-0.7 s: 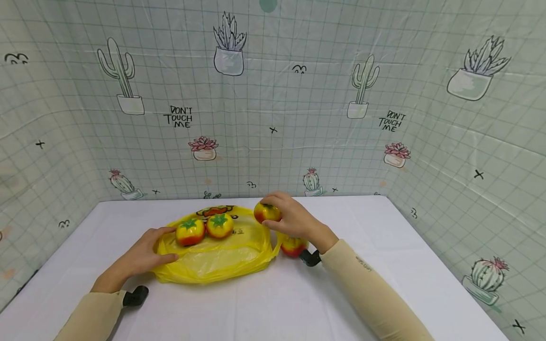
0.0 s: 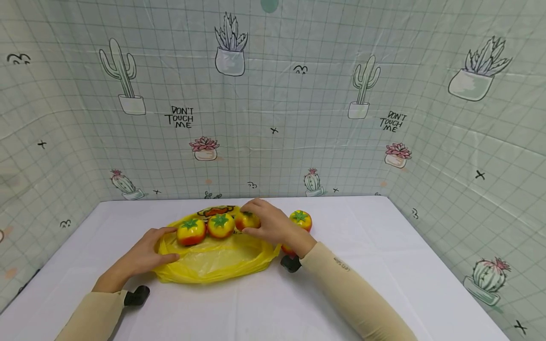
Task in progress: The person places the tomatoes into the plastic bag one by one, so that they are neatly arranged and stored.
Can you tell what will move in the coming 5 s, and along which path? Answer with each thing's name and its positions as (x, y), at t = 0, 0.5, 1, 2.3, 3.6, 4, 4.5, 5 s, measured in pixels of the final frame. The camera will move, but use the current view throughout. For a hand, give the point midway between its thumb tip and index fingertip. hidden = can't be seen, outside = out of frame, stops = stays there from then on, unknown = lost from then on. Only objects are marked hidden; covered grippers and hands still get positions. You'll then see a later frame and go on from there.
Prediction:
right hand: (245, 221) (241, 224) (241, 225) (248, 225) (248, 223) (257, 222) (271, 226) (286, 234)

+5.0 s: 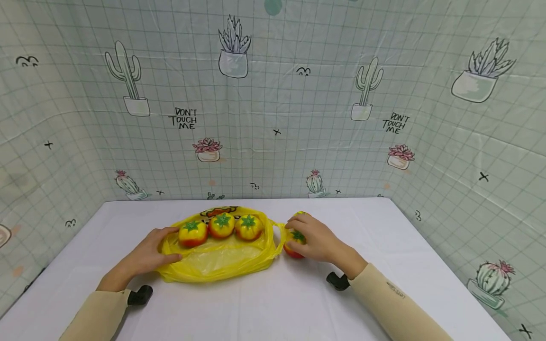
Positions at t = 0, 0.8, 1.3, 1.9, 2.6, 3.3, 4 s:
yellow-red tomato with green top: (295, 243) (298, 244) (299, 243) (299, 243) (300, 244) (303, 238) (286, 233)
right hand: (288, 235) (298, 241) (299, 243) (299, 242) (300, 243) (303, 239) (286, 234)

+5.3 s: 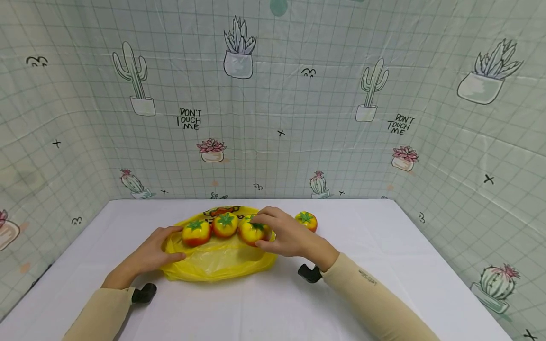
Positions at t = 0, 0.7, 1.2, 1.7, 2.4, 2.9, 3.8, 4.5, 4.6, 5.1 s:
yellow-red tomato with green top: (254, 230) (234, 237) (223, 240) (216, 245) (213, 248) stops
right hand: (256, 232) (237, 236) (225, 240) (218, 244) (215, 247) (214, 248) (211, 248) (212, 247) (213, 246) (221, 243)

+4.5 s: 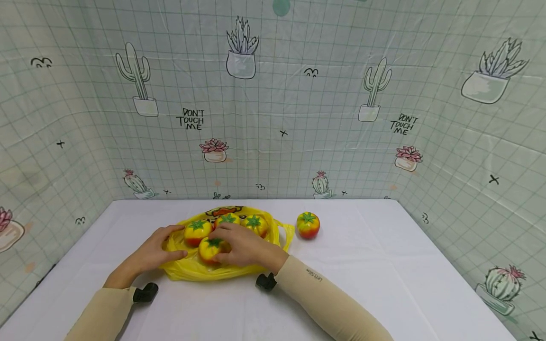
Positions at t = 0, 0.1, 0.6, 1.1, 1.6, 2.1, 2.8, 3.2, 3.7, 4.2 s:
right hand: (215, 247) (216, 246) (224, 243) (239, 241) (258, 241) (276, 231) (295, 218) (300, 218) stops

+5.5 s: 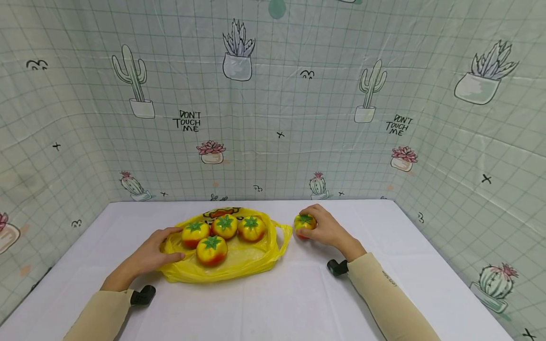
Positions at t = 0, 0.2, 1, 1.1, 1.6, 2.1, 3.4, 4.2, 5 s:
yellow-red tomato with green top: (305, 225) (304, 225) (301, 221) (300, 219) (297, 215) (287, 217) (246, 239) (242, 244) (243, 246)
right hand: (301, 223) (301, 223) (297, 219) (295, 218) (293, 215) (283, 219) (243, 238) (239, 243) (240, 242)

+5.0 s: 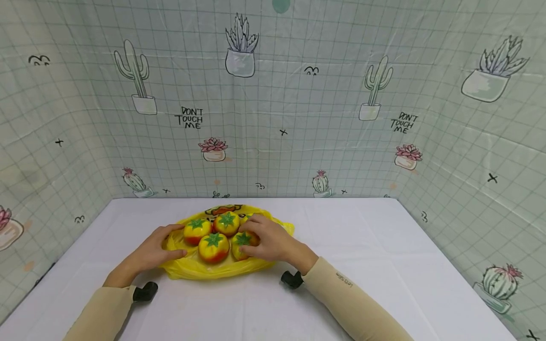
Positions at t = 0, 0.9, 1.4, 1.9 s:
right hand: (243, 240) (244, 240) (265, 234) (296, 235)

